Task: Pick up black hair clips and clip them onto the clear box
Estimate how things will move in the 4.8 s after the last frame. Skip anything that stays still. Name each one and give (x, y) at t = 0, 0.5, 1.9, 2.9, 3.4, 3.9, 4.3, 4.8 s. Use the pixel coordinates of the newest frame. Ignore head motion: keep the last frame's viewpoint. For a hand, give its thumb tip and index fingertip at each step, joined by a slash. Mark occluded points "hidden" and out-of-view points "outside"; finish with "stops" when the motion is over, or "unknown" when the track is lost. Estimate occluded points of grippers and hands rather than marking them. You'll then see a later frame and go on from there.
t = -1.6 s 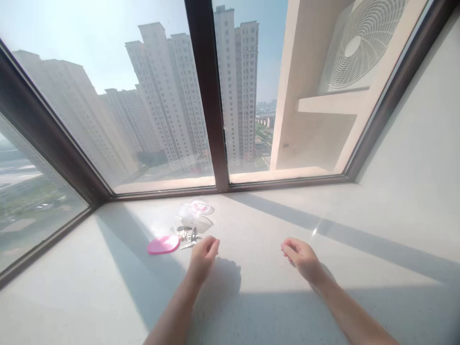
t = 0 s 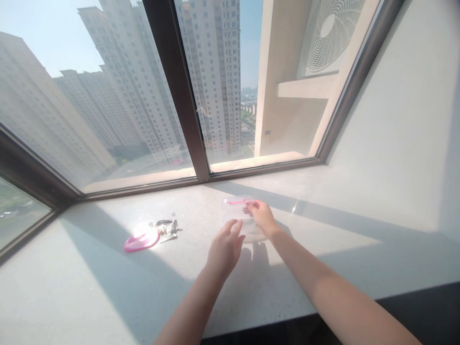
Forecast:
clear plastic box with pink handle: (241, 216) (234, 215) (233, 213) (230, 209) stops
black snap hair clip: (163, 222) (163, 222) (163, 222) (164, 224) (167, 223) (158, 215) (151, 212) (205, 208)
black snap hair clip: (174, 227) (174, 227) (174, 227) (174, 227) (174, 227) (176, 222) (178, 218) (224, 214)
left hand: (239, 235)/(241, 223) (222, 227)/(227, 224) (221, 225)/(225, 214) (165, 219)/(165, 221) (160, 224)/(165, 225) (153, 218)/(158, 219) (152, 218)/(153, 216) (211, 212)/(210, 215)
right hand: (246, 203)/(244, 205) (246, 202)/(253, 186) (240, 211)/(237, 197) (262, 200)/(262, 197) (192, 236)/(184, 233) (176, 233)/(171, 235) (183, 220)/(179, 222) (225, 208)/(229, 210)

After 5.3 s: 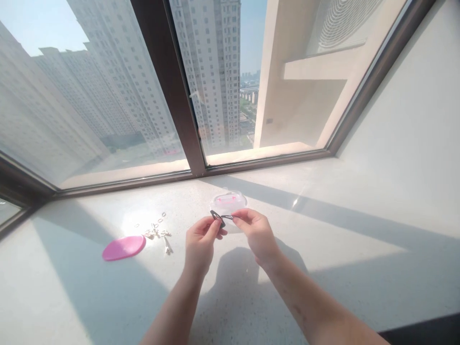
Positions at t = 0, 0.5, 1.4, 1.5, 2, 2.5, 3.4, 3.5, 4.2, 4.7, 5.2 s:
black snap hair clip: (217, 218) (219, 217) (210, 210) (214, 212) (219, 216) (220, 214) (221, 215) (221, 215) (221, 215) (212, 215) (208, 211)
black snap hair clip: (227, 218) (233, 213) (237, 209) (236, 208) (232, 214) (231, 213) (232, 215) (232, 215) (232, 215) (239, 213) (234, 208)
left hand: (219, 221)/(222, 221) (223, 221)/(225, 220) (216, 217)/(218, 217) (220, 219)/(223, 222) (225, 223)/(228, 224) (225, 224)/(228, 219) (227, 225)/(230, 219) (227, 225)/(230, 219) (226, 225)/(231, 220) (219, 225)/(216, 232) (211, 215)/(214, 220)
right hand: (233, 217)/(232, 216) (232, 219)/(230, 218) (236, 216)/(237, 216) (235, 216)/(237, 218) (233, 220)/(230, 219) (234, 223)/(230, 219) (233, 224)/(230, 221) (233, 224)/(230, 221) (233, 224)/(230, 221) (239, 228)/(233, 225) (238, 222)/(235, 217)

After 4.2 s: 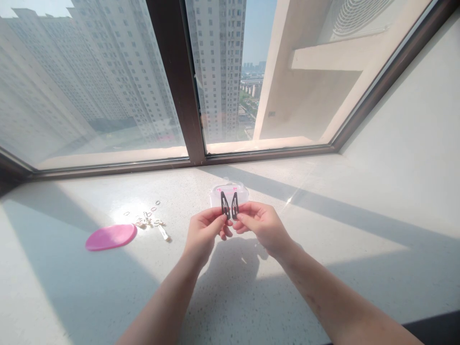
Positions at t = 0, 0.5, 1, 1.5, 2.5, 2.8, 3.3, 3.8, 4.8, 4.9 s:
clear plastic box with pink handle: (229, 199) (229, 199) (229, 199) (229, 199) (229, 199) (229, 199) (229, 199) (229, 199) (235, 202) (237, 205)
black snap hair clip: (225, 205) (215, 204) (211, 199) (219, 205) (223, 206) (223, 207) (224, 206) (228, 207) (247, 191) (243, 191)
black snap hair clip: (235, 205) (244, 203) (238, 198) (235, 204) (233, 205) (233, 205) (232, 205) (231, 206) (248, 191) (245, 191)
left hand: (229, 216)/(233, 211) (222, 215)/(218, 223) (213, 204)/(215, 210) (223, 212)/(227, 213) (226, 214)/(229, 217) (227, 214)/(230, 217) (227, 214)/(231, 217) (231, 216)/(235, 212) (222, 208)/(224, 203) (223, 213)/(224, 213)
right hand: (236, 215)/(232, 212) (244, 220)/(237, 216) (242, 213)/(238, 207) (238, 213)/(238, 212) (236, 214)/(237, 214) (236, 214)/(236, 213) (236, 215)/(236, 212) (235, 217)/(231, 212) (254, 198)/(254, 198) (257, 198)/(254, 197)

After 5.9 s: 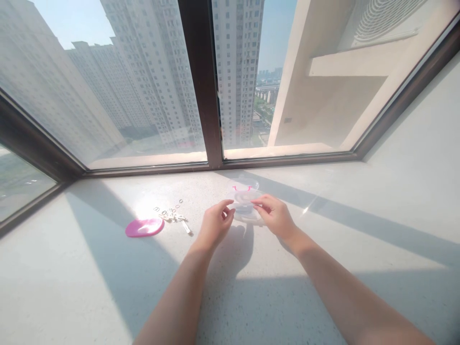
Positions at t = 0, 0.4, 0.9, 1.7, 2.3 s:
small white hair clip: hidden hidden (163, 214) (164, 207) (232, 200)
small white hair clip: (186, 227) (186, 227) (186, 227) (192, 235) (250, 208)
left hand: (233, 211)/(235, 204) (225, 213)/(226, 218) (159, 217)/(162, 213) (158, 209)/(153, 208) (232, 206)/(228, 201)
right hand: (257, 206)/(250, 203) (262, 200)/(251, 196) (267, 199)/(266, 191) (198, 235)/(196, 237) (245, 217)/(247, 217)

